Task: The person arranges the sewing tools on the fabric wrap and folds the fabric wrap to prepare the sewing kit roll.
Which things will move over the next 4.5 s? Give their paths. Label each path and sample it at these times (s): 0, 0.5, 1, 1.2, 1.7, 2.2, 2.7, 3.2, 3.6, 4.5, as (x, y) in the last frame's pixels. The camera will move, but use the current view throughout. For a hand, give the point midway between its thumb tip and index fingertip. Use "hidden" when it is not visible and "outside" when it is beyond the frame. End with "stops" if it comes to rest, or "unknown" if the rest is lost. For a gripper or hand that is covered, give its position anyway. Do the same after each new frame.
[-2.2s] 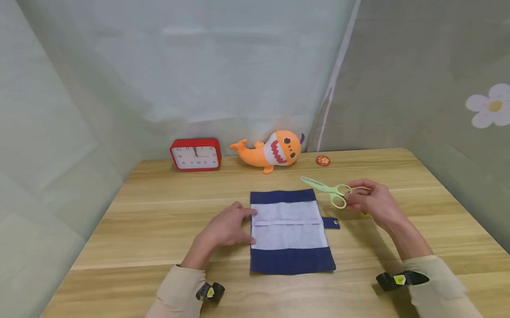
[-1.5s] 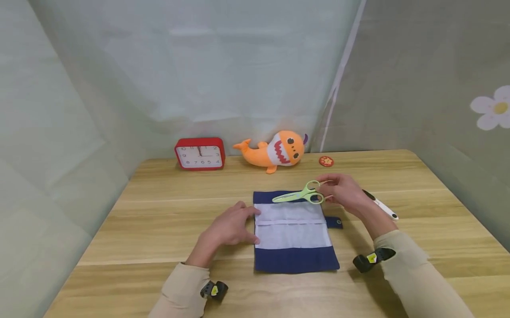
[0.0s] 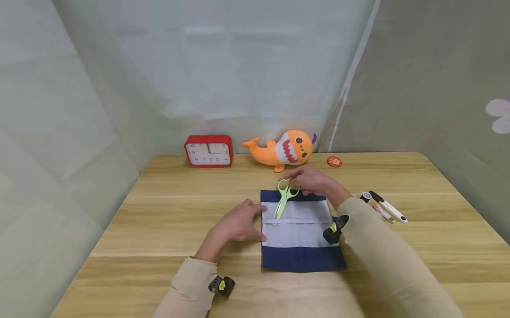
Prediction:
light green scissors: (284, 200) (276, 207) (275, 213) (274, 215) (273, 217) stops
left hand: (258, 225) (257, 223) (257, 224) (257, 224) (256, 226) (256, 227) (257, 227) (256, 228) (257, 223) (275, 223)
right hand: (276, 183) (264, 189) (261, 194) (262, 194) (270, 204) (269, 207) (268, 206) (276, 195) (337, 185) (354, 196)

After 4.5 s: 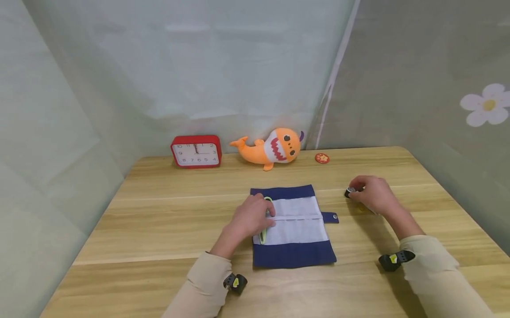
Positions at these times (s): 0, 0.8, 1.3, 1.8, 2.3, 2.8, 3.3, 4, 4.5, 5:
black thread spool: (349, 193) (296, 194) (282, 207) (280, 209) stops
right hand: (342, 192) (291, 194) (277, 205) (275, 207) (274, 209) (273, 208) (271, 207) (270, 207) (270, 216) (270, 216)

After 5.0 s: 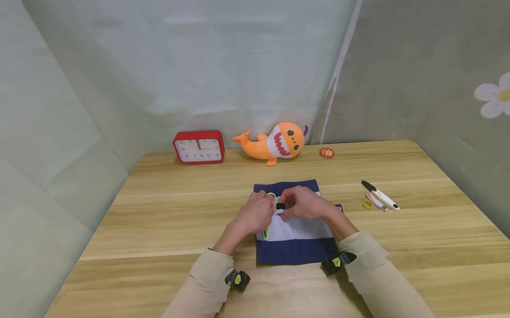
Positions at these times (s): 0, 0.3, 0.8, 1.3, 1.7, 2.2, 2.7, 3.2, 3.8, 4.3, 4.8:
left hand: (265, 211) (267, 214) (268, 216) (268, 217) (268, 217) (268, 217) (267, 217) (267, 217) (268, 217) (272, 216) (282, 215)
right hand: (273, 213) (273, 212) (272, 212) (272, 216) (274, 218) (273, 216) (274, 215) (274, 215) (274, 214) (351, 171) (386, 195)

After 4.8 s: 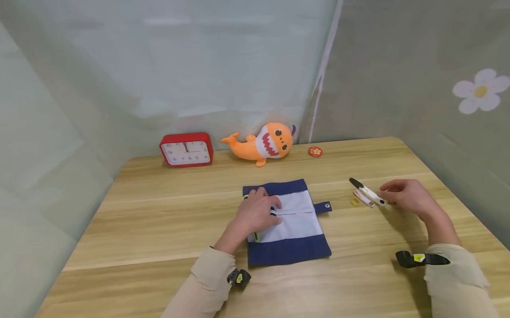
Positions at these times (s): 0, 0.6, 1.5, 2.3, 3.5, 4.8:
white thread snips with black cap: (369, 192) (368, 190) (365, 189) (363, 175) (324, 173) (289, 191)
right hand: (373, 191) (371, 199) (369, 197) (370, 174) (328, 163) (286, 176)

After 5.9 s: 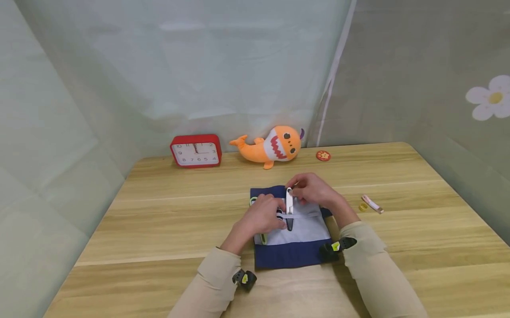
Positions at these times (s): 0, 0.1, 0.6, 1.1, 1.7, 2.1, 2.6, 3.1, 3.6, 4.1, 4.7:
white thread snips with black cap: (289, 208) (289, 210) (289, 214) (289, 218) stops
left hand: (277, 221) (276, 221) (276, 220) (276, 221) (276, 221) (276, 221) (275, 221) (275, 221) (274, 217) (288, 214) (287, 219)
right hand: (280, 191) (279, 193) (277, 197) (278, 200) (278, 202) (277, 202) (277, 203) (322, 179) (373, 200) (371, 211) (372, 208)

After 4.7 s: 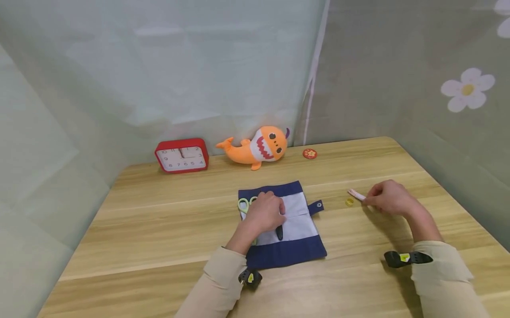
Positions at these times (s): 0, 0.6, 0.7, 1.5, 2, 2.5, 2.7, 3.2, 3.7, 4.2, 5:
small pink and white seam ripper: (358, 195) (333, 178) (323, 182) (292, 200) (292, 202) (291, 203) (290, 203) (288, 206) (287, 210) (287, 212) (288, 215)
right hand: (358, 203) (333, 184) (323, 183) (286, 190) (286, 193) (285, 194) (284, 194) (281, 197) (277, 201) (279, 203) (279, 205)

